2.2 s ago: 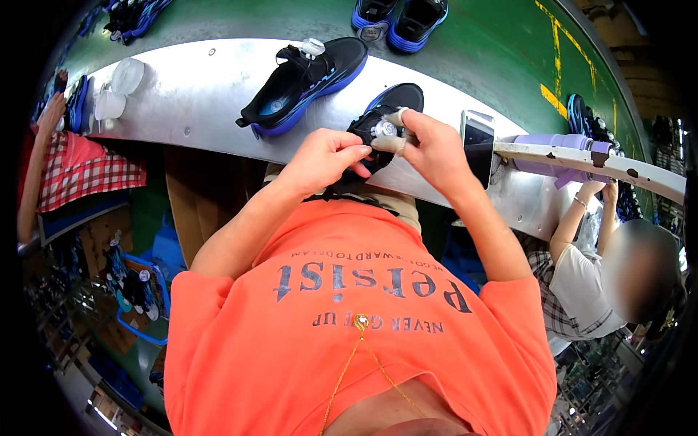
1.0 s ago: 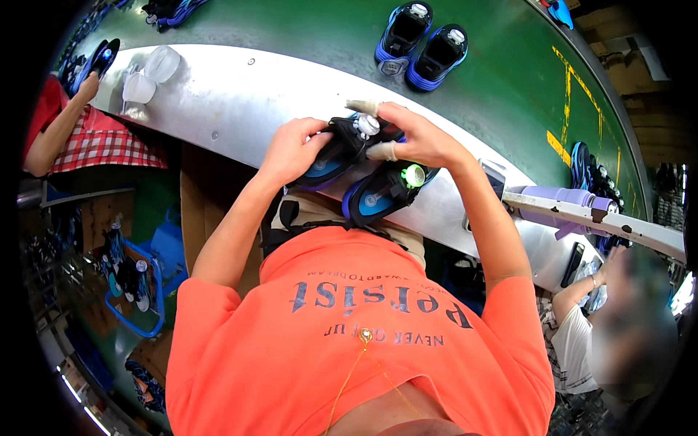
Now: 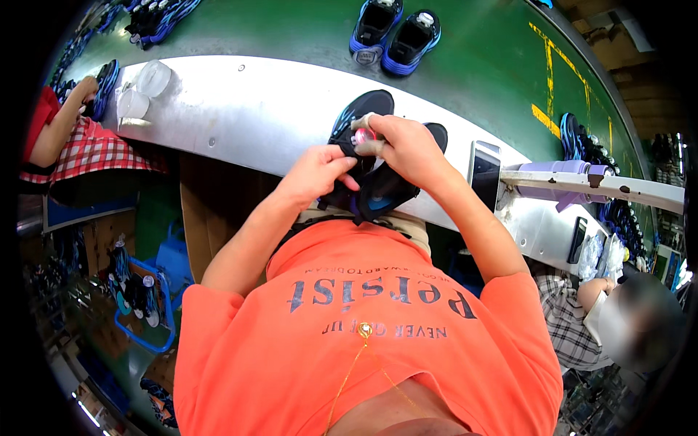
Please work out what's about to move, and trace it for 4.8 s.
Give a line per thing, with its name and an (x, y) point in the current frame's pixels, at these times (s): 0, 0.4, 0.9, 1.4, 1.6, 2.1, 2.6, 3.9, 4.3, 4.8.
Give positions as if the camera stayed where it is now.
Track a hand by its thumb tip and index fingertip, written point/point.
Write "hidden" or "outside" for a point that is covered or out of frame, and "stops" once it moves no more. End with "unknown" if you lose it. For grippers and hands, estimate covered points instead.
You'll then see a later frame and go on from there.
black and blue sneaker with light-up dial: (354, 142) (356, 151) (356, 158) (358, 156) (358, 156) (358, 156) (358, 156) (348, 168) (347, 171) (356, 158)
black and blue sneaker with light-up dial: (398, 177) (398, 177) (400, 180) (403, 179) (407, 176) (405, 177) (411, 170) (405, 166) stops
left hand: (352, 160)/(357, 166) (352, 165)/(357, 172) (361, 159)/(358, 138) (389, 206)/(390, 204) (404, 203)/(411, 204) (400, 207)/(406, 208) (404, 197)/(411, 200) (352, 173)/(376, 149) (351, 174)/(375, 158) (327, 190)/(326, 138)
right hand: (361, 149)/(362, 127) (363, 147)/(365, 130) (416, 192)/(409, 163) (409, 197)/(409, 167) (412, 191)/(415, 164) (414, 197)/(416, 168) (415, 183)/(418, 161) (344, 117)/(346, 98) (345, 119)/(346, 100) (430, 151)/(424, 127)

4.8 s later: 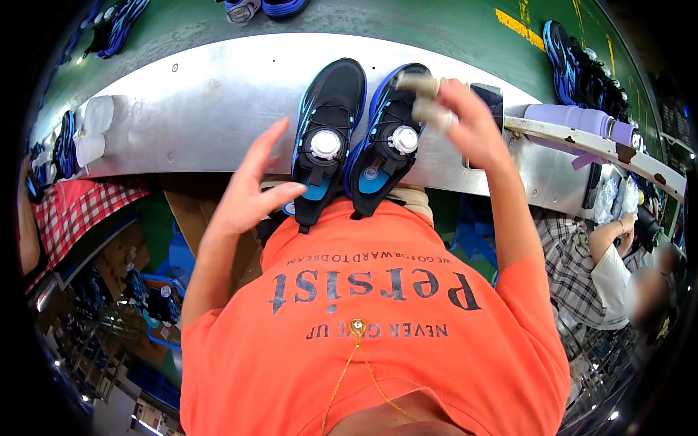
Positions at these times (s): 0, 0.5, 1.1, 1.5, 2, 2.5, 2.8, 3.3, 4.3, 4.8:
black and blue sneaker with light-up dial: (326, 140) (344, 132) outside outside stops
black and blue sneaker with light-up dial: (389, 140) (399, 136) outside outside stops
black and blue sneaker with light-up dial: (561, 62) (561, 62) (561, 62) (561, 62) (545, 67) (353, 75) (307, 71) (298, 83) stops
black and blue sneaker with light-up dial: hidden (591, 80) (591, 80) (581, 78) (573, 77) (419, 55) (368, 106) (369, 120) (366, 132) (375, 143)
left hand: (299, 186)/(287, 122) (323, 155)/(309, 119) outside (330, 81)/(342, 65) (355, 110)/(368, 103) (356, 99)/(341, 60) (275, 64)/(284, 42) (342, 111)/(345, 100) (363, 162)/(370, 171) (371, 175)/(378, 182)
right hand: (416, 117)/(405, 87) (429, 133)/(431, 110) outside (592, 40)/(597, 41) (561, 75)/(570, 79) (404, 86)/(416, 71) (331, 175)/(318, 149) (387, 127)/(361, 80) (378, 155)/(362, 122) (386, 167)/(370, 138)

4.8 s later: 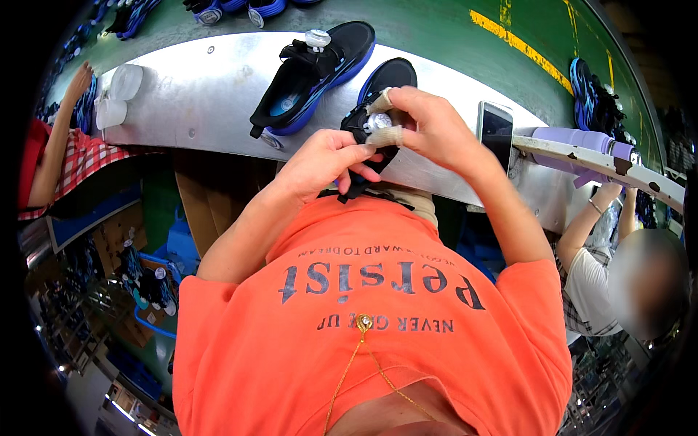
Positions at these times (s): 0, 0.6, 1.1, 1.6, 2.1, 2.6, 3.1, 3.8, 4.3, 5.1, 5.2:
black and blue sneaker with light-up dial: (313, 81) (321, 84) (335, 110) (353, 108) (360, 100) (366, 106) (386, 106) (401, 106) (401, 106) (401, 106) (401, 101)
black and blue sneaker with light-up dial: (376, 122) (395, 146) (395, 146) (395, 146) (395, 146) (395, 146) (417, 136) (427, 135) (429, 130) (419, 144) (419, 144)
left hand: (369, 145)/(376, 157) (291, 86)/(284, 71) (309, 95)/(305, 100) (325, 107)/(322, 120) (353, 124)/(355, 134) (356, 92)/(345, 90) (383, 123)/(395, 106) (413, 157)/(412, 161) (421, 155)/(427, 159) (404, 142)/(403, 151) (385, 116)/(383, 105)
right hand: (383, 137)/(371, 110) (372, 62)/(329, 31) (371, 112)/(340, 89) (367, 122)/(348, 89) (371, 115)/(361, 95) (400, 113)/(395, 91) (406, 157)/(406, 129) (428, 156)/(422, 131) (435, 154)/(427, 124) (446, 111)/(441, 95) (438, 80)/(435, 65)

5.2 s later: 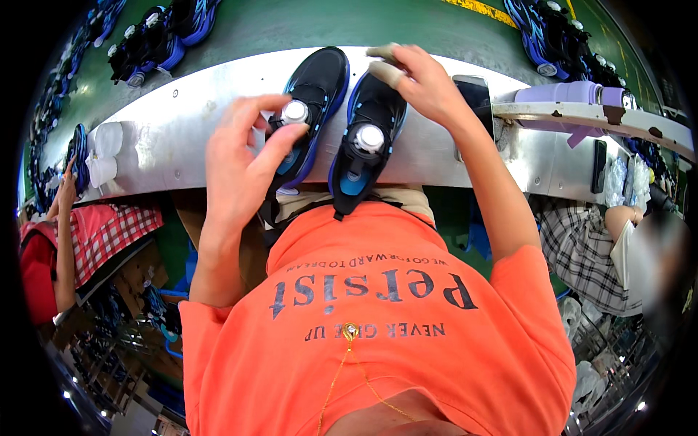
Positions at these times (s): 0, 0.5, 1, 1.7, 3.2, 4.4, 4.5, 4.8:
black and blue sneaker with light-up dial: (305, 114) (308, 141) (302, 139) (298, 137) (294, 162) (176, 17) stops
left hand: (304, 134)/(301, 122) (313, 152)/(319, 112) (308, 149)/(305, 101) (280, 166)/(299, 167) (289, 191)/(305, 185) (315, 103)/(320, 92) (315, 109)/(320, 99) (328, 129)/(335, 124)
right hand: (368, 69)/(363, 54) (291, 83)/(287, 64) (292, 83)/(286, 65) (311, 111)/(298, 94) (331, 119)/(320, 105) (488, 31)/(502, 19) (488, 31)/(500, 19) (495, 25)/(501, 12)

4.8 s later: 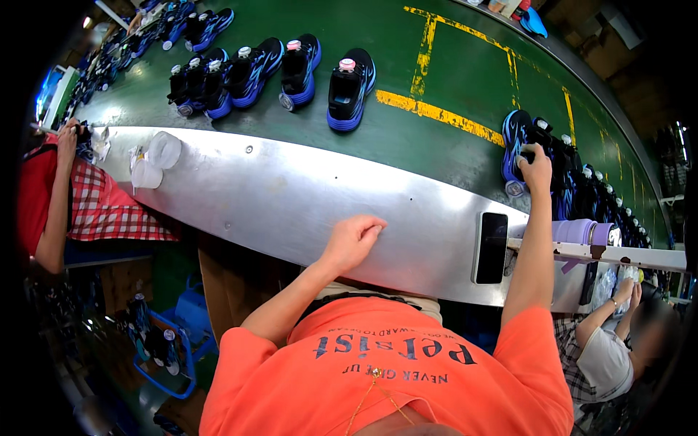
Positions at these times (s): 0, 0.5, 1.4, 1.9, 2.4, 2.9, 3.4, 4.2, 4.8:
black and blue sneaker with light-up dial: (515, 149) (517, 152) (369, 187) stops
black and blue sneaker with light-up dial: (539, 147) (540, 153) (408, 236) (420, 240) (424, 248) (427, 247) (422, 242) stops
left hand: (374, 228)/(380, 225) (391, 239)/(396, 235) (371, 245)/(372, 227) (400, 244)/(399, 237) (413, 265)/(409, 268) (420, 265)/(422, 273) (417, 267)/(418, 274) (418, 266)/(423, 268) (418, 268)/(423, 270)
right hand: (520, 159)/(527, 148) (531, 168)/(538, 161) (459, 235)/(443, 211) (428, 255)/(420, 219) (435, 266)/(428, 237) (429, 257)/(424, 234) (426, 254)/(422, 229) (426, 258)/(420, 233) (428, 262)/(419, 238)

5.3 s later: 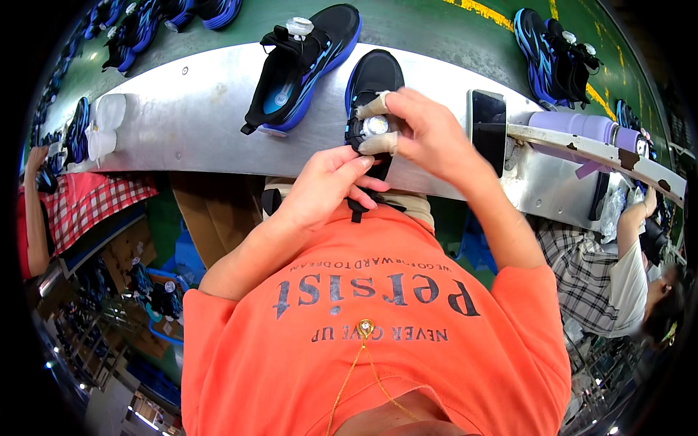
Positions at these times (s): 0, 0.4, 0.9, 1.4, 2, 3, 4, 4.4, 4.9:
black and blue sneaker with light-up dial: (301, 69) (301, 69) (301, 69) (301, 69) (301, 69) (309, 63) (354, 142) (360, 143) (362, 145)
black and blue sneaker with light-up dial: (371, 123) (375, 127) (374, 131) (378, 130) (364, 132) (454, 29) (463, 19) stops
left hand: (368, 156)/(382, 161) (367, 161)/(380, 163) (387, 136)/(363, 116) (369, 138)/(377, 116) (356, 185)/(371, 163) (277, 70)/(278, 55) (344, 144)/(339, 160) (345, 161)/(354, 173) (350, 172)/(363, 169)
right hand: (375, 147)/(365, 117) (384, 131)/(379, 109) (359, 147)/(364, 104) (365, 156)/(362, 101) (376, 145)/(375, 118) (474, 35)/(485, 7) (375, 149)/(348, 119) (374, 155)/(356, 128) (374, 154)/(366, 125)

